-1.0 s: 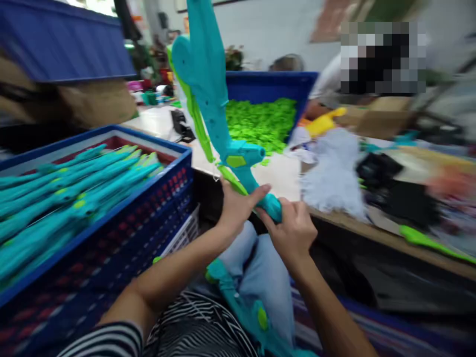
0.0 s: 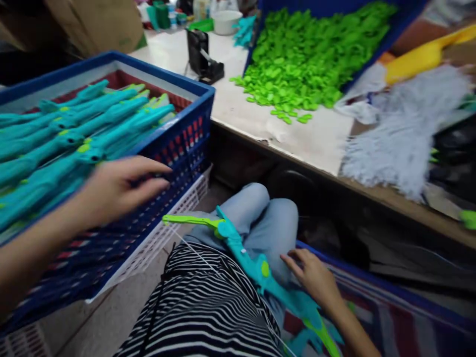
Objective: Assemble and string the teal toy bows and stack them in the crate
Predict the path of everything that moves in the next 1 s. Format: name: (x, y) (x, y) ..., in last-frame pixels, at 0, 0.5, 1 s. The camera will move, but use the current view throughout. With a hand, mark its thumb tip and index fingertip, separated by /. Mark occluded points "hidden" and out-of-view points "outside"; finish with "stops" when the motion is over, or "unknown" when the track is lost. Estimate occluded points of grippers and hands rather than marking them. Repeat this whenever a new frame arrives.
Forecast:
teal toy bow with green limbs: (263, 271) (273, 271) (334, 202)
right hand: (279, 255)/(284, 259) (295, 307)/(314, 300) (402, 230)/(457, 247)

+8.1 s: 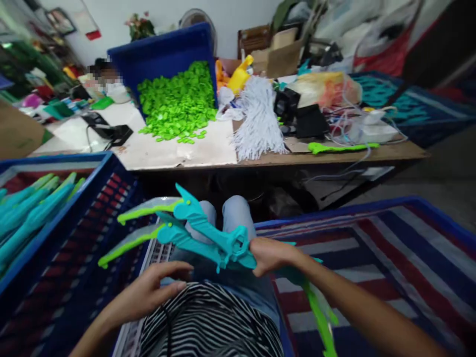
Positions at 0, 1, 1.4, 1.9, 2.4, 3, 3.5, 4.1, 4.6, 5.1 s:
teal toy bow with green limbs: hidden (216, 220) (217, 218) (219, 216) (215, 212) (212, 212) (214, 211) (215, 211) (217, 208) (220, 212)
small green plastic cap: hidden hidden (194, 141) (220, 160) (215, 160) (211, 209) (213, 211) (214, 208) hidden hidden
left hand: (187, 279)/(195, 266) (200, 224)/(204, 212) (201, 223)/(205, 209) (217, 215)/(213, 203) (215, 203)/(215, 206) (213, 197)/(215, 206) (215, 203)/(216, 207) (211, 209)/(213, 203) (213, 210)/(211, 209) (218, 203)/(213, 210)

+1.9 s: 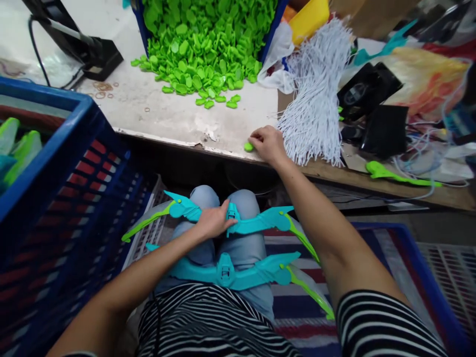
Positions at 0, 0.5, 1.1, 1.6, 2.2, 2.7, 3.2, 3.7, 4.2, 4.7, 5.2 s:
small green plastic cap: (249, 147) (248, 151) (228, 213) (229, 215) (229, 210) hidden hidden hidden hidden hidden hidden
small green plastic cap: hidden hidden hidden hidden hidden hidden (231, 105) (248, 136) (236, 214) (233, 219) (238, 220)
left hand: (233, 220)/(226, 201) (233, 206)/(230, 206) (236, 202)/(231, 208) (237, 211)/(232, 210) (226, 211)/(227, 202) (232, 217)/(226, 211) (236, 205)/(226, 209) (243, 205)/(225, 207) (240, 205)/(226, 207) (238, 213)/(227, 209) (239, 215)/(232, 208)
right hand: (248, 136)/(247, 139) (244, 157)/(242, 149) (228, 218)/(224, 212) (227, 217)/(228, 200) (227, 214)/(225, 197) (233, 158)/(230, 155) (233, 107)/(231, 108) (246, 128)/(246, 127) (233, 215)/(230, 207) (231, 219)/(233, 208) (233, 193)/(232, 188)

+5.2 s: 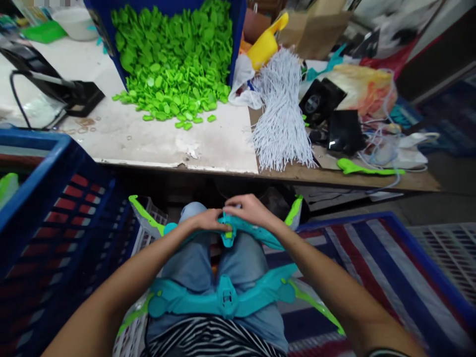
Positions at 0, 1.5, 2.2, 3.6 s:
teal toy bow with green limbs: (226, 297) (223, 297) (220, 285) (219, 279)
small green plastic cap: hidden (230, 156) (219, 287) (219, 281)
left hand: (230, 228)/(223, 221) (227, 289)/(222, 268) (224, 269)/(225, 268) (219, 276)/(220, 262)
right hand: (220, 206)/(220, 201) (229, 157)/(236, 153) (222, 299)/(215, 287) (217, 288)/(218, 260)

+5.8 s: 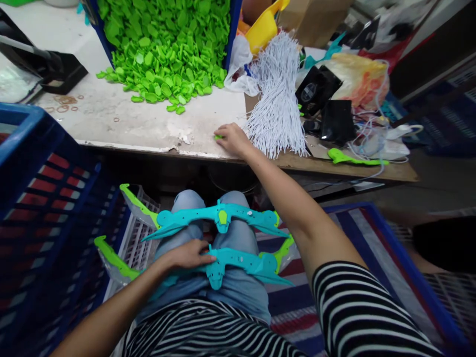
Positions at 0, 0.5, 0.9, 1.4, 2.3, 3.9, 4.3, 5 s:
teal toy bow with green limbs: (222, 217) (222, 217) (222, 217) (222, 217) (225, 230) (221, 231) (215, 231) (211, 214)
teal toy bow with green limbs: (216, 265) (214, 267) (213, 267) (211, 265) (210, 264) (208, 254) (209, 274) (209, 274)
small green plastic cap: hidden hidden hidden hidden hidden hidden (215, 231) (211, 214)
small green plastic cap: hidden hidden hidden hidden (211, 261) hidden (209, 274) (209, 274)
small green plastic cap: (218, 136) (214, 275) (212, 278) (210, 276) hidden hidden hidden hidden
left hand: (216, 258)/(207, 257) (213, 252)/(206, 255) (216, 262)/(209, 256) (215, 267)/(208, 253) (200, 272)/(212, 262) (226, 249)/(230, 222) (215, 242)/(220, 216) (212, 222)/(208, 201)
right hand: (217, 138)/(213, 135) (216, 278)/(209, 268) (212, 278)/(210, 266) (205, 275)/(207, 246) (232, 237)/(229, 226) (175, 261)/(167, 254) (223, 247)/(224, 230) (252, 171)/(246, 175)

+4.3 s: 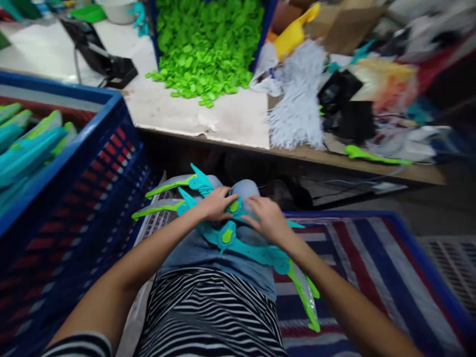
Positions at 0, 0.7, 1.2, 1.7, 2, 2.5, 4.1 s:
teal toy bow with green limbs: (234, 206) (230, 195) (228, 194) (228, 192) (231, 194) (225, 194) (227, 193)
small green plastic cap: (234, 206) (231, 194) (228, 194) (228, 192) (231, 192) (225, 193) (227, 193)
white bowstring: hidden hidden hidden (313, 180) (323, 192) (315, 187) hidden
white bowstring: hidden hidden hidden (326, 179) (337, 191) (329, 186) (329, 201)
left hand: (233, 218)/(239, 197) (231, 203)/(229, 184) (229, 202)/(226, 184) (231, 198)/(226, 182) (285, 219)/(280, 220) (303, 228)/(301, 228) unknown
right hand: (241, 218)/(242, 206) (272, 157)/(266, 162) (291, 131)/(293, 131) (319, 212)/(322, 212) (334, 239)/(332, 245) (321, 229)/(314, 232) (344, 277)/(338, 281)

